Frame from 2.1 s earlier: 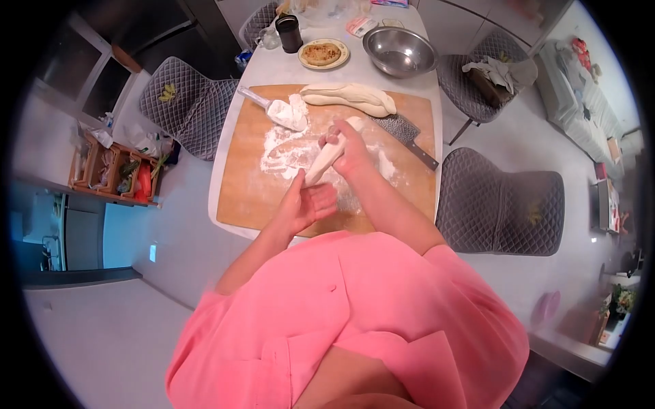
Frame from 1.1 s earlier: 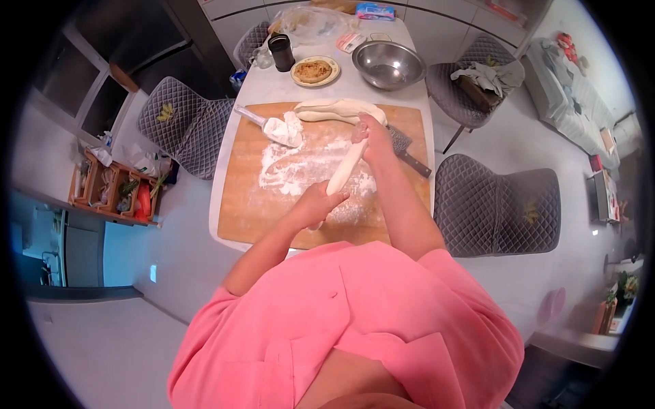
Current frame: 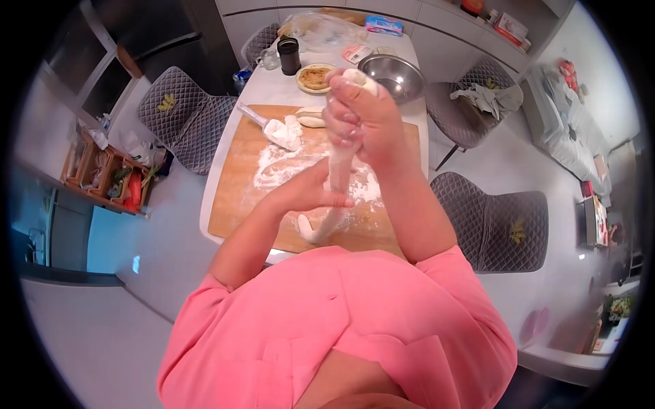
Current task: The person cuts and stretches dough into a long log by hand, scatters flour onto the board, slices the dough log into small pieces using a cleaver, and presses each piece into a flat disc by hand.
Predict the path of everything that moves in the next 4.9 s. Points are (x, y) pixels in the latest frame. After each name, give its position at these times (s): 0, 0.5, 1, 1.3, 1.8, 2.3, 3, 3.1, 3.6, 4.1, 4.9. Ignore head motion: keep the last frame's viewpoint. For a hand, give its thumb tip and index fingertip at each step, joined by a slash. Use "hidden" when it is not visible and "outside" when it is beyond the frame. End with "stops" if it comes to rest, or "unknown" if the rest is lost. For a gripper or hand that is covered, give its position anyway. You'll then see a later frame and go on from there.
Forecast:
long rolled dough log: (340, 174) (326, 181) (329, 183) (328, 190) (337, 164) (339, 163) (336, 174) (334, 173) (327, 172) (326, 178) (311, 190)
left hand: (352, 202)/(347, 175) (362, 145)/(355, 141) (367, 149)/(358, 143) (363, 146)/(354, 133) (362, 165)/(355, 150) (354, 182)/(347, 184) (350, 181)/(343, 176) (345, 190)/(341, 194) (343, 183)/(335, 182) (336, 186)/(326, 183) (268, 206)/(262, 200)
right hand: (338, 78)/(330, 80) (336, 74)/(340, 111) (364, 75)/(341, 110) (318, 94)/(324, 104) (338, 99)/(339, 110) (351, 107)/(347, 114) (342, 126)/(338, 130) (343, 124)/(337, 128) (334, 128)/(331, 133) (323, 143)/(326, 142) (359, 147)/(364, 156)

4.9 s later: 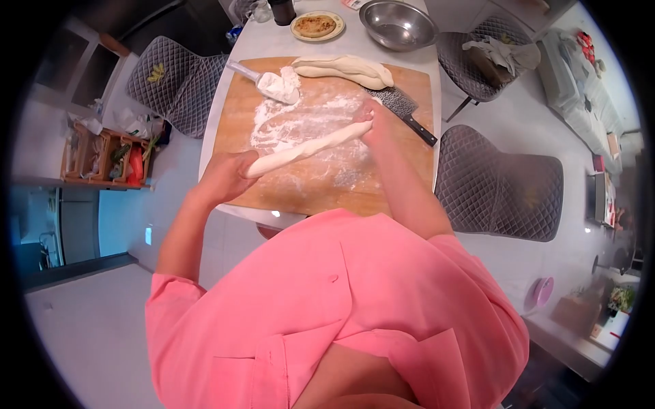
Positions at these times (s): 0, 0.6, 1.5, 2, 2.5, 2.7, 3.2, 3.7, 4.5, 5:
long rolled dough log: (310, 148) (323, 148) (326, 176) (303, 170) (295, 179) (298, 180) (300, 183) (323, 141) (320, 178) (317, 169)
left hand: (261, 171)/(255, 165) (255, 181)/(246, 177) (243, 173)/(246, 165) (336, 190)/(337, 172) (312, 196)/(314, 180) (315, 205)/(321, 190) (326, 211)/(328, 186) (323, 129)/(315, 106) (296, 183)/(288, 161) (337, 196)/(336, 172)
right hand: (364, 97)/(369, 108) (410, 91)/(417, 102) (412, 157)/(413, 160) (392, 150)/(395, 143) (356, 138)/(360, 119) (287, 157)/(281, 140) (363, 165)/(357, 143) (347, 124)/(357, 102) (381, 197)/(383, 174) (349, 192)/(349, 170)

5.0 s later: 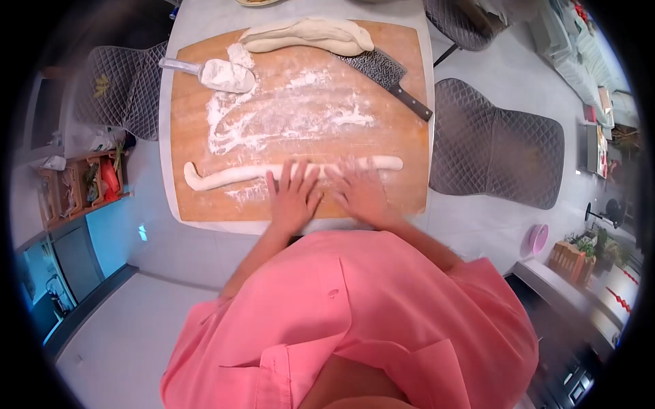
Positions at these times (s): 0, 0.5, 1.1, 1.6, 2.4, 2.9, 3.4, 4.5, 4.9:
long rolled dough log: (292, 171) (296, 173) (292, 164) (296, 155) (287, 173) (310, 167) (309, 168) (303, 159) (302, 161)
black-handled cleaver: (386, 77) (386, 77) (386, 77) (386, 77) (385, 74) (402, 73) (439, 131) (406, 159) (396, 148)
left hand: (320, 196)/(314, 169) (288, 191)/(278, 165) (274, 172)/(261, 148) (293, 164)/(281, 138) (328, 167)/(319, 126) (340, 55)/(349, 23) (374, 180)/(379, 152) (376, 135)/(373, 125) (375, 143)/(371, 133)
right hand: (334, 190)/(330, 165) (362, 181)/(366, 153) (365, 149)/(373, 122) (333, 160)/(333, 132) (399, 102)/(406, 89) (428, 104)/(434, 93) (434, 163)/(441, 168) (415, 191)/(419, 187) (403, 181)/(407, 177)

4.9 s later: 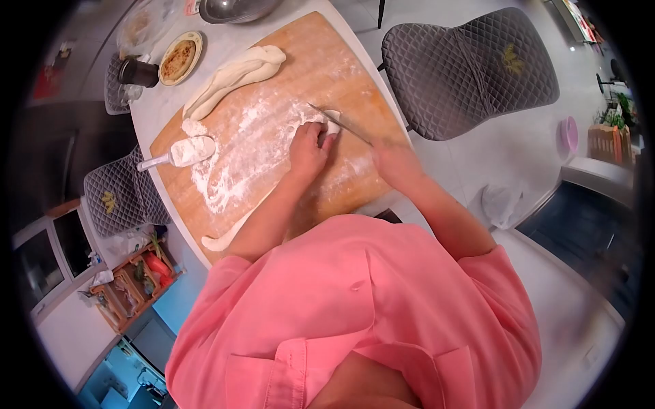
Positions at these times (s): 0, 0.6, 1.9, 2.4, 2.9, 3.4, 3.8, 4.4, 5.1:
long rolled dough log: (276, 187) (278, 190) (277, 198) (269, 199) (264, 206) (265, 208) (257, 211) (259, 216) (252, 214)
black-handled cleaver: (353, 130) (353, 144) (349, 151) (344, 156) (328, 158) (329, 174) (323, 172) (315, 178) (309, 183)
left hand: (331, 137)/(324, 129) (336, 145)/(329, 136) (327, 155)/(321, 146) (310, 153)/(304, 150) (315, 157)/(307, 150) (319, 169)/(315, 158) (303, 163)/(297, 158) (310, 179)/(303, 169) (295, 169)/(289, 165)
right hand: (376, 156)/(379, 150) (380, 169)/(381, 164) (375, 177)/(377, 170) (371, 182)/(373, 177) (358, 177)/(361, 170) (356, 192)/(361, 189) (352, 193)/(354, 184) (343, 198)/(348, 189) (341, 202)/(346, 197)

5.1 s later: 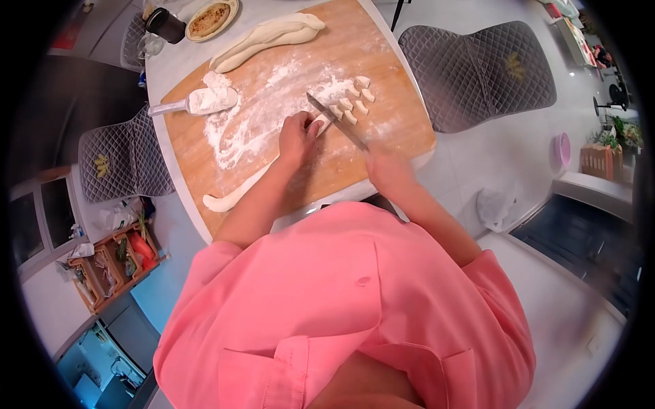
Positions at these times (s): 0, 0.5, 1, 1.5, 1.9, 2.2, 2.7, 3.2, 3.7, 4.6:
long rolled dough log: (267, 170) (268, 174) (266, 175) (258, 177) (262, 180) (259, 181) (253, 179) (256, 185) (249, 182) (247, 185)
black-handled cleaver: (345, 128) (337, 129) (338, 139) (325, 137) (322, 139) (324, 146) (314, 144) (310, 148) (312, 151) (297, 155)
left hand: (319, 129)/(313, 125) (324, 141)/(320, 129) (319, 142)/(314, 131) (310, 134)/(302, 129) (315, 150)/(309, 138) (315, 152)/(309, 141) (299, 140)/(292, 136) (305, 158)/(298, 147) (288, 147)/(282, 141) (289, 152)/(281, 145)
right hand: (370, 156)/(374, 153) (360, 153)/(362, 146) (360, 163)/(364, 161) (352, 164)/(354, 159) (347, 165)/(351, 163) (344, 170)/(350, 169) (338, 171)/(342, 167) (336, 178)/(340, 171) (333, 178)/(339, 174) (321, 184)/(324, 180)

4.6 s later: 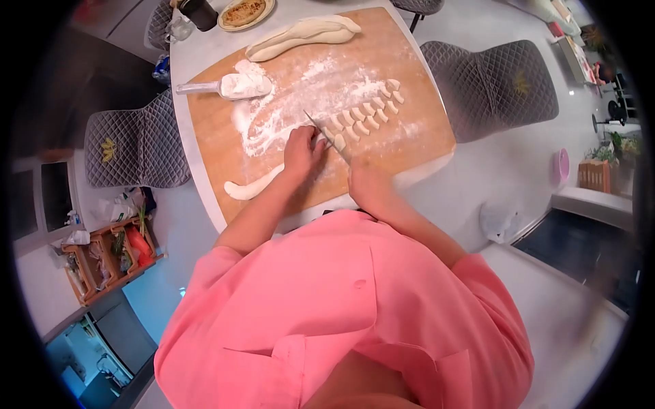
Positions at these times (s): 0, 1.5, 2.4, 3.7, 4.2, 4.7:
black-handled cleaver: (334, 144) (347, 152) (336, 147) (335, 162) (316, 149) (326, 170)
left hand: (323, 142)/(316, 134) (330, 149)/(317, 134) (324, 167)/(322, 151) (312, 152)/(306, 150) (314, 163)/(307, 154) (314, 176)/(314, 165)
right hand: (356, 174)/(358, 171) (369, 178)/(370, 170) (357, 177)/(360, 173) (362, 191)/(361, 184) (343, 179)/(343, 174) (345, 199)/(349, 193)

